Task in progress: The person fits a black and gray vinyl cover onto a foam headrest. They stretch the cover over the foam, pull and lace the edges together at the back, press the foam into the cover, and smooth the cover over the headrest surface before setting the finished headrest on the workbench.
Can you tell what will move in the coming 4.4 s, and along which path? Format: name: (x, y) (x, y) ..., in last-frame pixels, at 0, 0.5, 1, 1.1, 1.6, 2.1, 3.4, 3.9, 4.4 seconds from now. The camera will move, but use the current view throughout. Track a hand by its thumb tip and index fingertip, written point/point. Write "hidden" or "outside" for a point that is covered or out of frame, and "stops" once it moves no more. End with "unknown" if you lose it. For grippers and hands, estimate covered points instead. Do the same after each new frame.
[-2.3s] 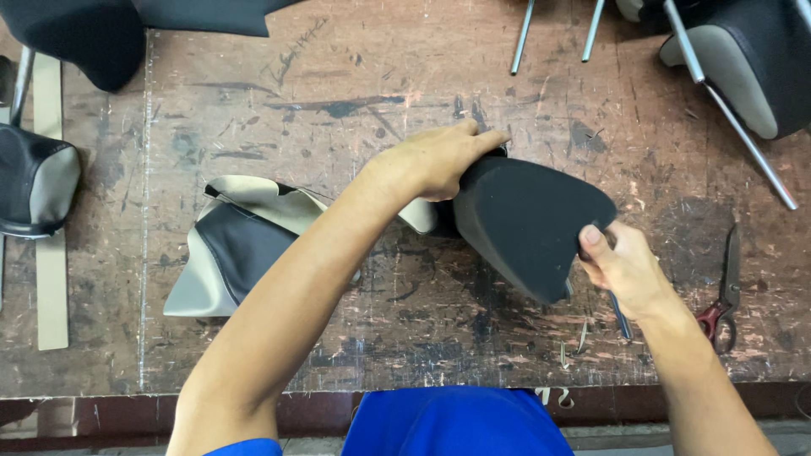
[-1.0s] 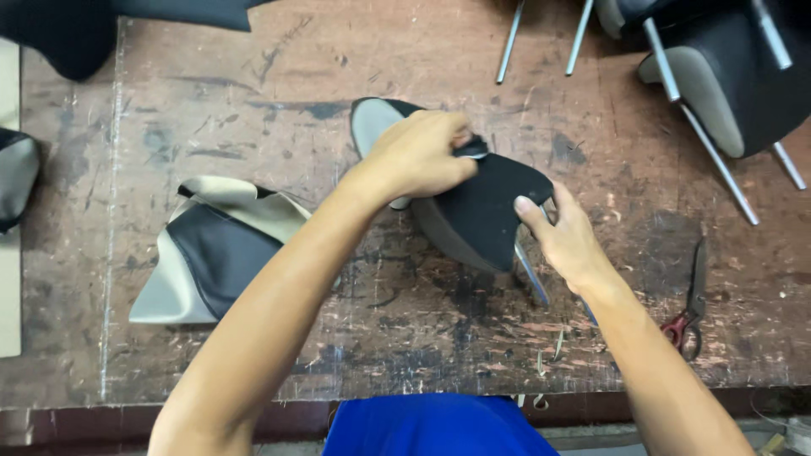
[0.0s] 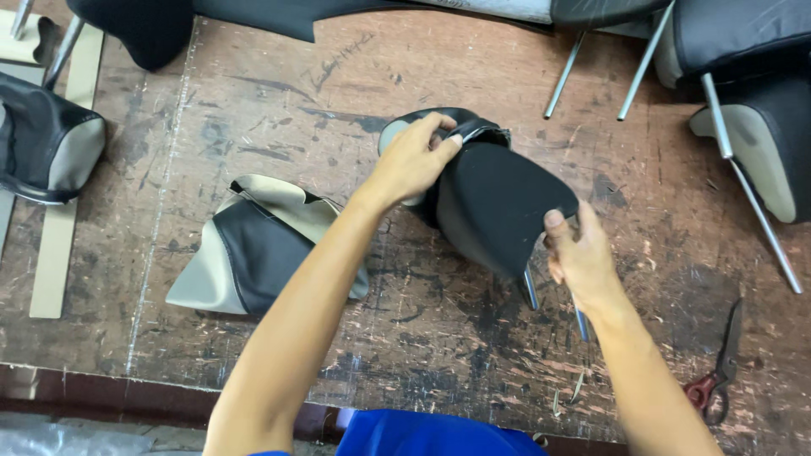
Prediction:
black foam headrest with metal posts: (501, 209) (506, 201) (509, 207) (512, 212) (479, 273) (452, 295) (420, 319) (418, 336) hidden
black and gray vinyl cover: (433, 133) (427, 145) (444, 136) (452, 136) (447, 177) (439, 191) (473, 232) (444, 271) (442, 322)
left hand: (467, 138)/(459, 120) (440, 208)/(419, 204) (442, 186)/(436, 182) (440, 194)/(438, 190) (459, 249)/(420, 207) (456, 266)/(392, 216) (433, 250)/(428, 227) (384, 284)/(380, 268) (374, 365)/(362, 354)
right hand: (550, 211)/(551, 206) (538, 177)/(542, 138) (498, 127)/(505, 120) (508, 125)/(527, 123) (492, 192)/(493, 192) (485, 252)/(488, 230) (478, 304)/(468, 294) (462, 388)/(471, 324) (462, 406)/(488, 376)

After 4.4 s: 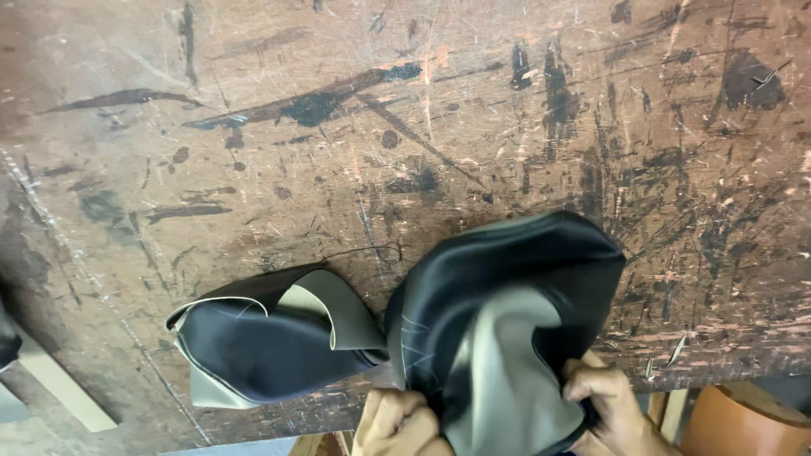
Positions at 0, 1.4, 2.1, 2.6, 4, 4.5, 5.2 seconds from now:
black foam headrest with metal posts: hidden (438, 375) (559, 395) (534, 373) outside outside (526, 449)
black and gray vinyl cover: (504, 336) (448, 284) (454, 351) outside outside outside outside
left hand: (444, 449)/(426, 440) (406, 378)/(358, 368) (296, 369)/(377, 298) outside/(466, 405) outside outside outside
right hand: (551, 429)/(574, 381) (483, 395)/(511, 344) outside (656, 445)/(671, 351) outside outside outside/(569, 419)

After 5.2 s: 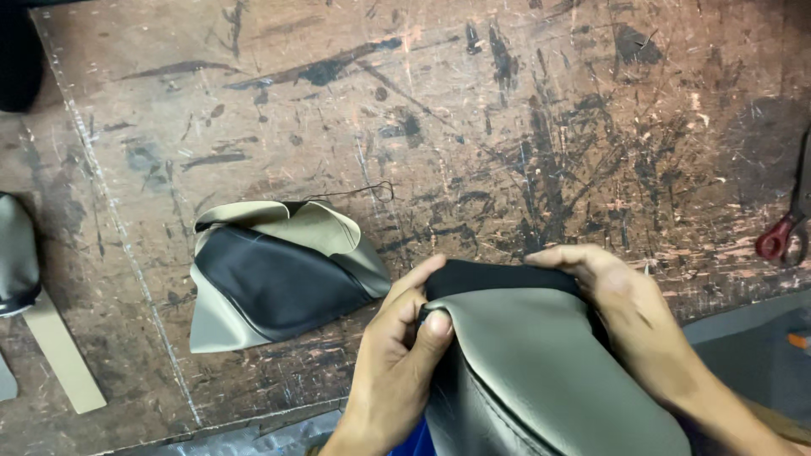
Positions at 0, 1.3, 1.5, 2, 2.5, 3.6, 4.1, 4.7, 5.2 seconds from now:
black foam headrest with metal posts: (501, 277) (506, 273) (497, 265) (538, 230) (520, 294) (527, 316) stops
black and gray vinyl cover: (539, 377) (523, 367) (503, 364) (531, 356) (494, 395) (640, 383) (622, 378) (597, 378) (593, 379)
left hand: (445, 314)/(452, 321) (433, 294)/(440, 317) (410, 279)/(437, 269) (429, 268)/(437, 268) (511, 289)/(494, 258) (466, 287)/(484, 297) (506, 404)/(534, 401) (487, 390)/(514, 382) (479, 391)/(499, 399)
right hand: (596, 260)/(536, 264) (600, 332)/(599, 333) (590, 337)/(581, 346) (649, 308)/(628, 303) (570, 327)/(567, 333) (604, 246)/(604, 261) (615, 262)/(617, 276) (623, 272)/(630, 297) (630, 271)/(641, 305)

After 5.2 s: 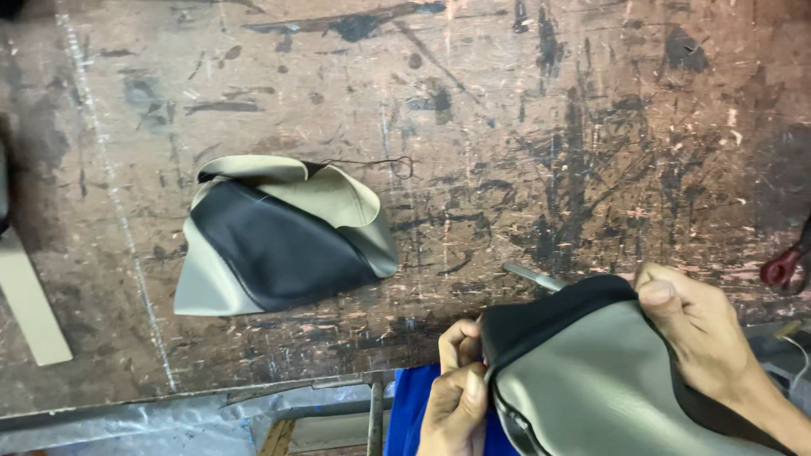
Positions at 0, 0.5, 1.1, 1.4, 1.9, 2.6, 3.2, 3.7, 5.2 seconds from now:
black foam headrest with metal posts: (532, 317) (531, 307) (575, 318) (594, 354) (583, 297) (578, 303) (653, 271) (639, 284) (503, 311)
black and gray vinyl cover: (602, 386) (612, 383) (613, 363) (620, 380) (577, 374) (581, 376) (645, 370) (664, 382) (509, 360)
left hand: (486, 386)/(501, 397) (500, 386)/(504, 379) (488, 320)/(528, 316) (476, 329)/(516, 325) (430, 332)/(461, 320) (564, 331)/(529, 280) (684, 314)/(632, 234) (570, 309)/(554, 286) (565, 299)/(579, 294)
right hand: (651, 281)/(653, 317) (651, 307)/(640, 302) (638, 268)/(620, 288) (562, 259)/(567, 270) (655, 285)/(602, 250) (605, 248)/(592, 281) (753, 311)/(640, 265) (736, 251)/(661, 270) (623, 362)/(587, 329)

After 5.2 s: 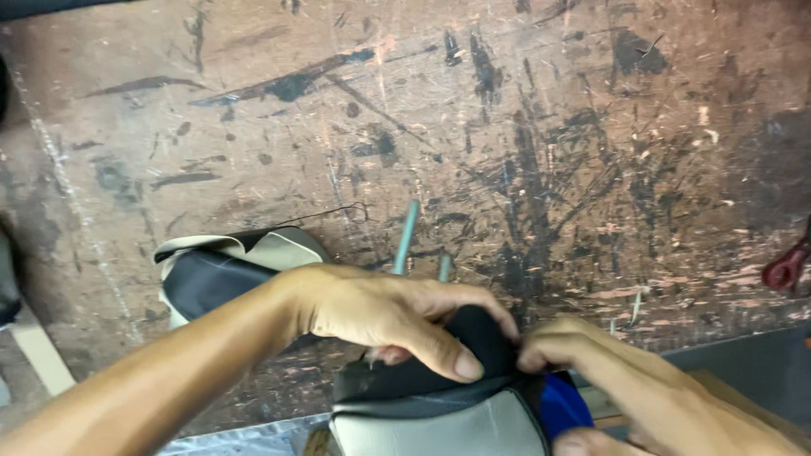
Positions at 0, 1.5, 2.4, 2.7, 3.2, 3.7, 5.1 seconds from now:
black foam headrest with metal posts: (437, 367) (530, 339) hidden hidden hidden (511, 357) (512, 398)
black and gray vinyl cover: (441, 421) (613, 435) (532, 430) (553, 414) (546, 414) (563, 406) (531, 446)
left hand: (468, 372)/(509, 347) (534, 343)/(539, 303) (446, 322)/(460, 359) (461, 293)/(466, 338) (461, 298)/(469, 336) (460, 420)/(457, 391) outside
right hand: (563, 414)/(541, 369) (535, 262)/(549, 310) (440, 280)/(478, 304) (464, 252)/(491, 282) (462, 263)/(480, 284) (495, 272)/(489, 303) outside/(550, 415)

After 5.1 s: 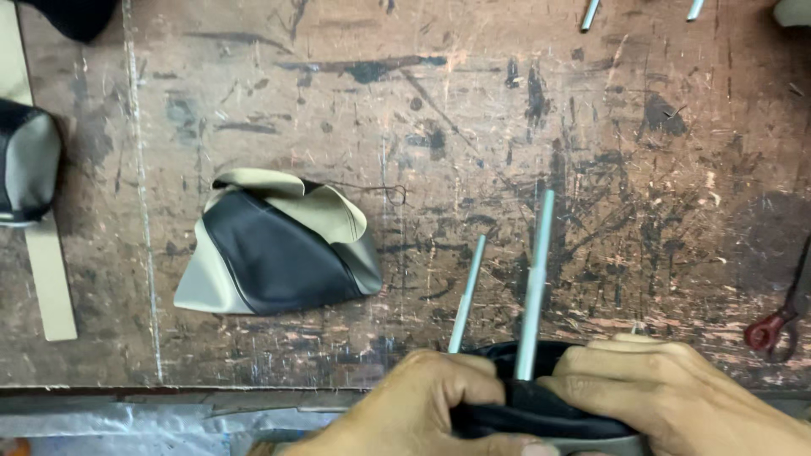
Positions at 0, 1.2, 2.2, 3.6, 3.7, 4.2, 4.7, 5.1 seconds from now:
black and gray vinyl cover: (545, 412) (529, 368) (576, 420) (605, 406) (601, 413) (590, 400) (569, 390) (540, 388)
left hand: (543, 445)/(522, 435) (475, 223)/(482, 256) (486, 285)/(509, 310) (508, 290)/(508, 321) (497, 289)/(497, 322) (482, 284)/(486, 319) (453, 280)/(476, 313) (440, 283)/(459, 317)
right hand: (570, 451)/(556, 401) (556, 389)/(561, 326) (502, 283)/(518, 306) (484, 267)/(504, 304) (478, 269)/(498, 301) (471, 275)/(508, 303) (491, 272)/(525, 301) (454, 272)/(485, 309)

